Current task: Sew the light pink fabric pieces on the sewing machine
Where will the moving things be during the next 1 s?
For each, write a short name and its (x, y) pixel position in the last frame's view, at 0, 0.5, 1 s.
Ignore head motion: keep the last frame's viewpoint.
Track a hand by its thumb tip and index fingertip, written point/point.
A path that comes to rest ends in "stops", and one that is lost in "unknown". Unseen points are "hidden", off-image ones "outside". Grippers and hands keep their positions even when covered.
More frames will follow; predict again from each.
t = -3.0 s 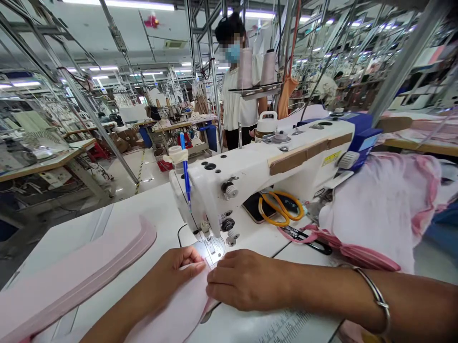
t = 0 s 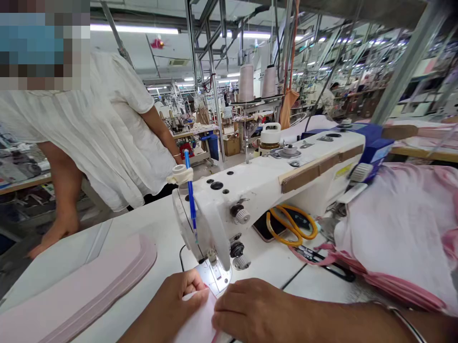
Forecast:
right hand: (224, 334)/(223, 330) (224, 330)/(225, 326) (225, 324)/(226, 326)

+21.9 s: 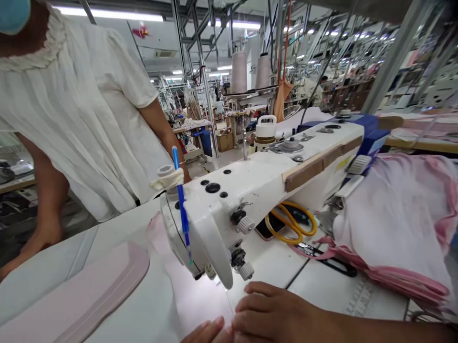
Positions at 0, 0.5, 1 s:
right hand: outside (234, 342)/(222, 326) (239, 331)/(226, 330)

